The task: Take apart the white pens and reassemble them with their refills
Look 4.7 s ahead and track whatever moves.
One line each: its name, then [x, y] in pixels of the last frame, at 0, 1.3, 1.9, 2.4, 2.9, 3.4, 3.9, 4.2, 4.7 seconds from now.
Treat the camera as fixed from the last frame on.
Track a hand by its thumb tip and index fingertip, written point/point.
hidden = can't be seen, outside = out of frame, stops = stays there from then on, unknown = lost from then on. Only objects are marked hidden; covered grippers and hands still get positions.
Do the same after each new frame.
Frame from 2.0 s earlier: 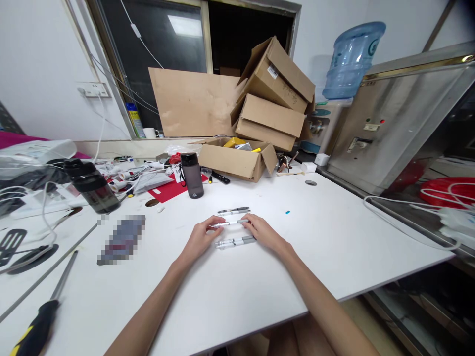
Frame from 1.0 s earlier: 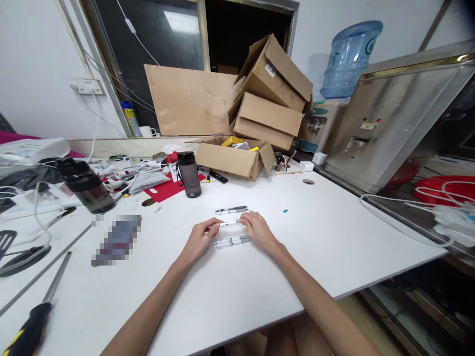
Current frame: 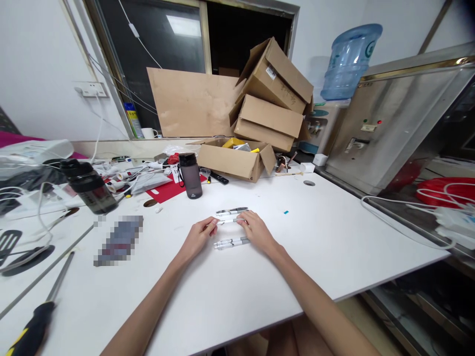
right hand: [240, 220]/[236, 224] [238, 222]/[235, 219] [240, 219]/[238, 216] [245, 213]/[244, 208] [251, 207]/[252, 206] [249, 210]/[247, 216] [245, 212]/[244, 220] [253, 206]/[251, 214] [253, 205]/[251, 212]

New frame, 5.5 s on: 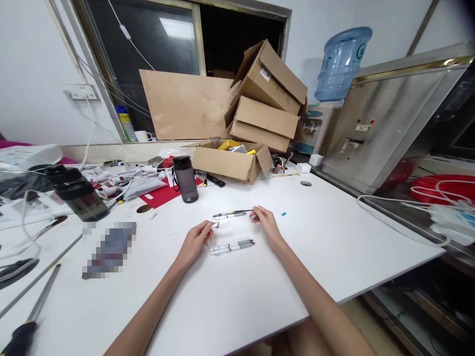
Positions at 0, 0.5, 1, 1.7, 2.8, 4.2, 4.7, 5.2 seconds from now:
right hand: [253, 206]/[251, 217] [253, 206]/[251, 215] [252, 207]/[251, 214] [256, 205]/[253, 218] [251, 213]/[250, 212] [255, 207]/[255, 219] [241, 220]/[242, 228] [251, 213]/[249, 211]

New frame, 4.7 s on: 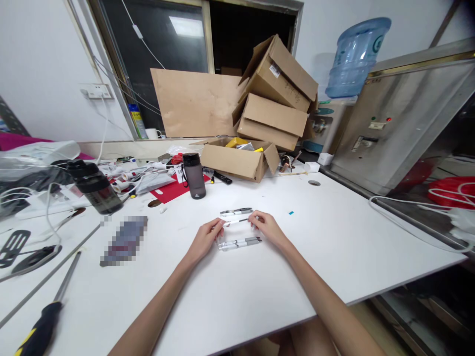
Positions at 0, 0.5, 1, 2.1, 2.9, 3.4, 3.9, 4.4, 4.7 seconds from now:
right hand: [249, 217]/[250, 224] [259, 210]/[257, 208] [256, 210]/[256, 209] [246, 221]/[246, 220] [248, 217]/[248, 217] [248, 218]/[246, 217] stops

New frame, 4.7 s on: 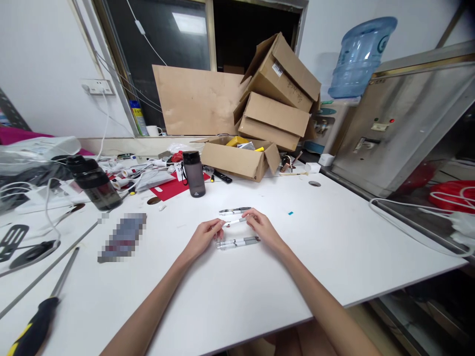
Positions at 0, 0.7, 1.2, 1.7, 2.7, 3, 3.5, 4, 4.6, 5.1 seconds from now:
white pen with grey grip: [235, 222] [227, 219] [234, 225] [248, 216] [263, 216] [263, 216] [265, 215] [264, 215] [264, 215] [259, 212]
left hand: [225, 222]/[224, 236] [218, 213]/[222, 215] [233, 224]/[234, 233] [230, 223]/[234, 233] [223, 221]/[228, 230] stops
right hand: [247, 217]/[243, 219] [243, 221]/[243, 225] [238, 222]/[234, 220] [264, 200]/[261, 204] [279, 198]/[279, 204] [279, 197]/[278, 205] [281, 197]/[280, 202] [279, 198]/[279, 203] [279, 199]/[280, 202] [258, 208]/[256, 207]

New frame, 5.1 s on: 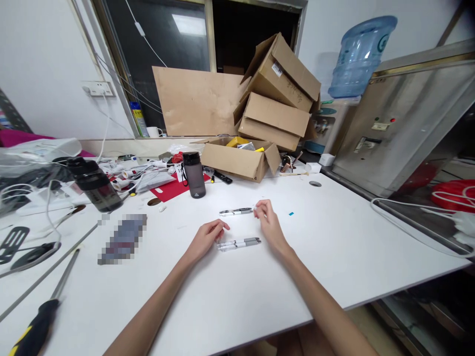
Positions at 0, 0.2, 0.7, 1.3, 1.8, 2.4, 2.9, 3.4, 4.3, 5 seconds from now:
white pen with grey grip: [260, 213] [251, 226] [234, 231] [234, 219] [237, 237] stops
left hand: [224, 223]/[229, 231] [228, 226]/[231, 227] [233, 229]/[233, 231] [219, 220]/[219, 223] [220, 240]/[220, 242] [220, 240]/[220, 241] [220, 239]/[222, 240] [220, 239]/[222, 240] [220, 233]/[222, 237] [215, 228]/[219, 222]
right hand: [259, 208]/[257, 208] [244, 221]/[242, 222] [238, 228]/[235, 229] [250, 217]/[246, 218] [249, 233]/[245, 235] [248, 234]/[244, 236] [248, 231]/[244, 234] [247, 233]/[243, 236] [249, 227]/[245, 232] [258, 219]/[252, 216]

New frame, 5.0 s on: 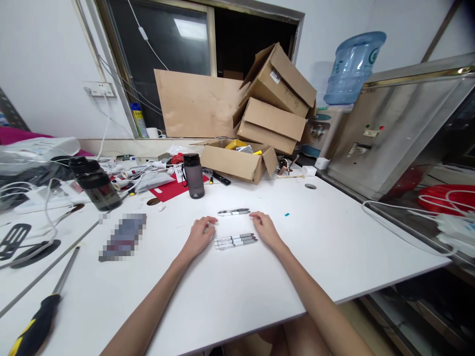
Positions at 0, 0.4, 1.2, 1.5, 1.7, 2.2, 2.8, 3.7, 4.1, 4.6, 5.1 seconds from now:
white pen with grey grip: [234, 213] [234, 213] [232, 217] [231, 220] [231, 222] [230, 224] [231, 225] [232, 223] stops
left hand: [214, 227]/[218, 222] [215, 226]/[216, 213] [219, 222]/[218, 215] [223, 222]/[222, 218] [226, 223]/[227, 222] [226, 224]/[231, 225] [225, 222]/[224, 234] [224, 221]/[219, 235] [225, 221]/[219, 235] [224, 220]/[219, 235] [222, 218]/[223, 234]
right hand: [255, 219]/[249, 216] [251, 219]/[247, 212] [247, 220]/[244, 217] [244, 220]/[240, 219] [243, 222]/[239, 222] [244, 222]/[244, 232] [244, 221]/[243, 231] [241, 224]/[239, 223] [241, 222]/[239, 222] [242, 220]/[239, 219] [244, 220]/[242, 216]

